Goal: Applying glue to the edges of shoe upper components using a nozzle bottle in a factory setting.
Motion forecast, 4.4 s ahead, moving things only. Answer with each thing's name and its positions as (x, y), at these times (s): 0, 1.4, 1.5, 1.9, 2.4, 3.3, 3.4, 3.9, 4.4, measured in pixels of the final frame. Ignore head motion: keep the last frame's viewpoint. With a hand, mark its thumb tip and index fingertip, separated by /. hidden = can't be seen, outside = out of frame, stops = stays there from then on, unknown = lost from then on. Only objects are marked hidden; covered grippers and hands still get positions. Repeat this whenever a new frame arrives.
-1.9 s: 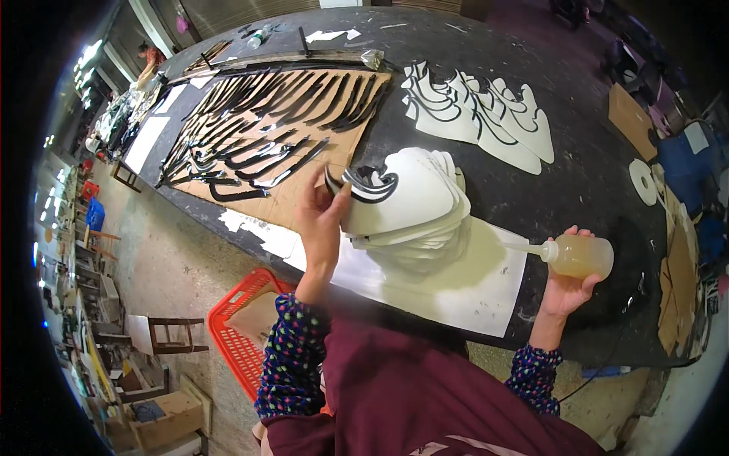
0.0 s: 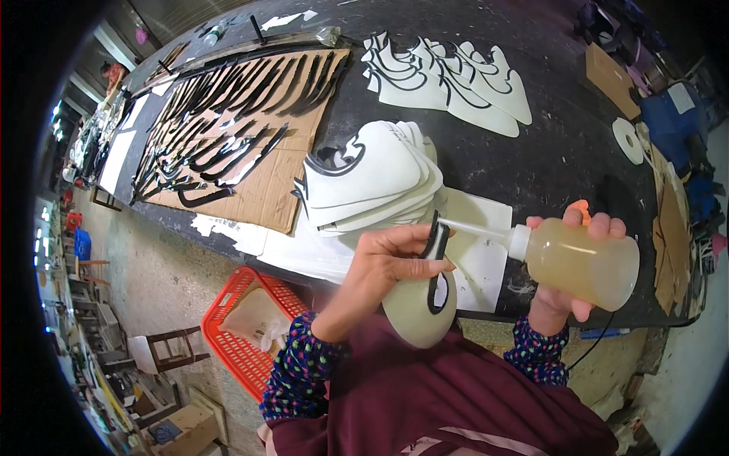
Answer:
glue squeeze bottle with nozzle: (573, 262) (578, 263) (573, 254) (567, 194) (569, 194) (567, 207) (567, 214) (559, 223) (558, 226)
white shoe upper with black trim: (418, 302) (444, 300) (448, 297) (537, 146) (525, 106) (518, 106) stops
left hand: (442, 265)/(446, 235) (460, 268)/(464, 246) (465, 269)/(470, 246) (517, 100)/(510, 83) (486, 99)/(481, 100) (323, 168)/(313, 185) (324, 169)/(306, 183) (326, 170)/(301, 169) (324, 171)/(311, 170)
right hand: (575, 337)/(608, 237) (582, 322)/(608, 237) (585, 309)/(603, 229) (580, 208)/(579, 175) (582, 213)/(580, 178) (587, 236)/(581, 180) (588, 245)/(582, 187) (581, 253)/(574, 195) (581, 255)/(578, 199)

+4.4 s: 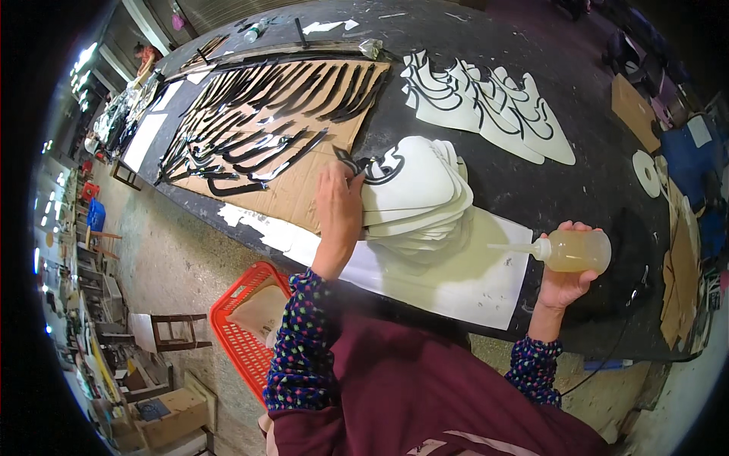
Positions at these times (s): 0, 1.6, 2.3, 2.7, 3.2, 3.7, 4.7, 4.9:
glue squeeze bottle with nozzle: (574, 251) (568, 278) (576, 279) (573, 283) (567, 280) (574, 280) (583, 270) (589, 273)
white shoe upper with black trim: (412, 182) (436, 306) (436, 305) (437, 307) (436, 306) (436, 307) (461, 307) (474, 304)
left hand: (361, 179)/(348, 176) (450, 269)/(460, 256) (455, 275)/(466, 264) (454, 274)/(464, 264) (453, 273)/(464, 264) (454, 273)/(465, 265) (476, 269)/(486, 264) (488, 264)/(494, 260)
right hand: (593, 278)/(595, 227) (572, 341)/(605, 252) (576, 344)/(606, 257) (572, 346)/(600, 263) (567, 338)/(596, 257) (573, 336)/(598, 261) (588, 314)/(607, 251) (595, 312)/(611, 252)

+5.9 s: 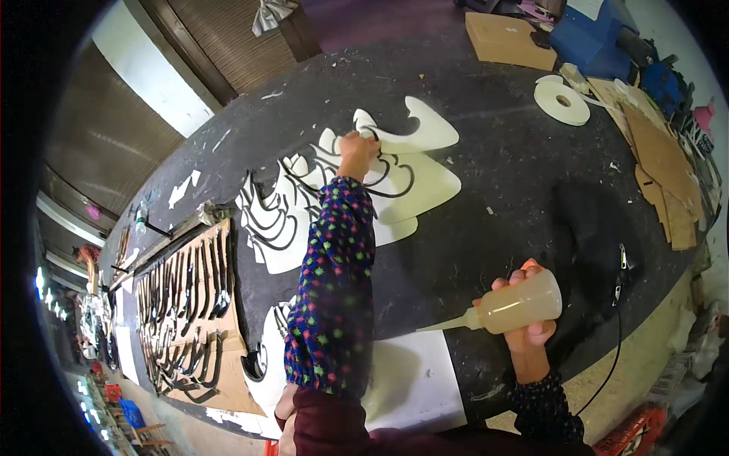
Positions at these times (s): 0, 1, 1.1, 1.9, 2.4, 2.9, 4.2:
glue squeeze bottle with nozzle: (516, 304) (500, 320) (498, 334) (505, 374) outside outside outside
white shoe upper with black trim: (419, 131) (405, 156) stops
white shoe upper with black trim: (268, 365) (281, 380) (280, 384) (267, 433) outside outside outside
left hand: (371, 136)/(363, 130) (256, 371)/(260, 383) (254, 372)/(257, 382) (266, 414)/(256, 400) outside/(338, 438) outside/(341, 441) outside/(354, 436)
right hand: (535, 330)/(533, 269) (530, 349)/(513, 276) (528, 365)/(511, 289) (539, 403)/(516, 331) outside outside outside

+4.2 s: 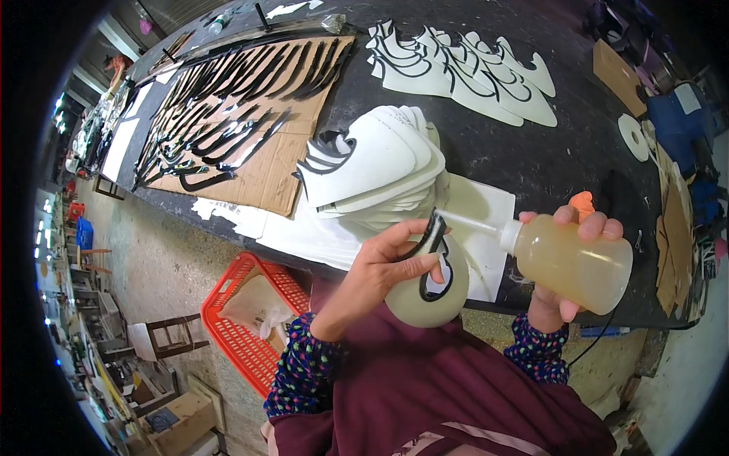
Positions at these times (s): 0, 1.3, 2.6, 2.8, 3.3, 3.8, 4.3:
glue squeeze bottle with nozzle: (568, 259) (562, 251) (565, 178) (566, 182) (573, 195) (576, 218) (574, 220)
white shoe upper with black trim: (424, 291) (421, 289) (534, 85) stops
left hand: (435, 258)/(443, 231) (433, 263)/(442, 238) (509, 57)/(510, 57) (446, 65)/(447, 51) (313, 170)/(296, 176) (318, 171)/(282, 156) (318, 161)/(288, 134)
right hand: (559, 330)/(606, 237) (568, 311)/(595, 222) (578, 196)/(576, 164) (581, 197)/(578, 167) (593, 222)/(589, 170) (595, 248)/(596, 193) (596, 250)/(595, 194)

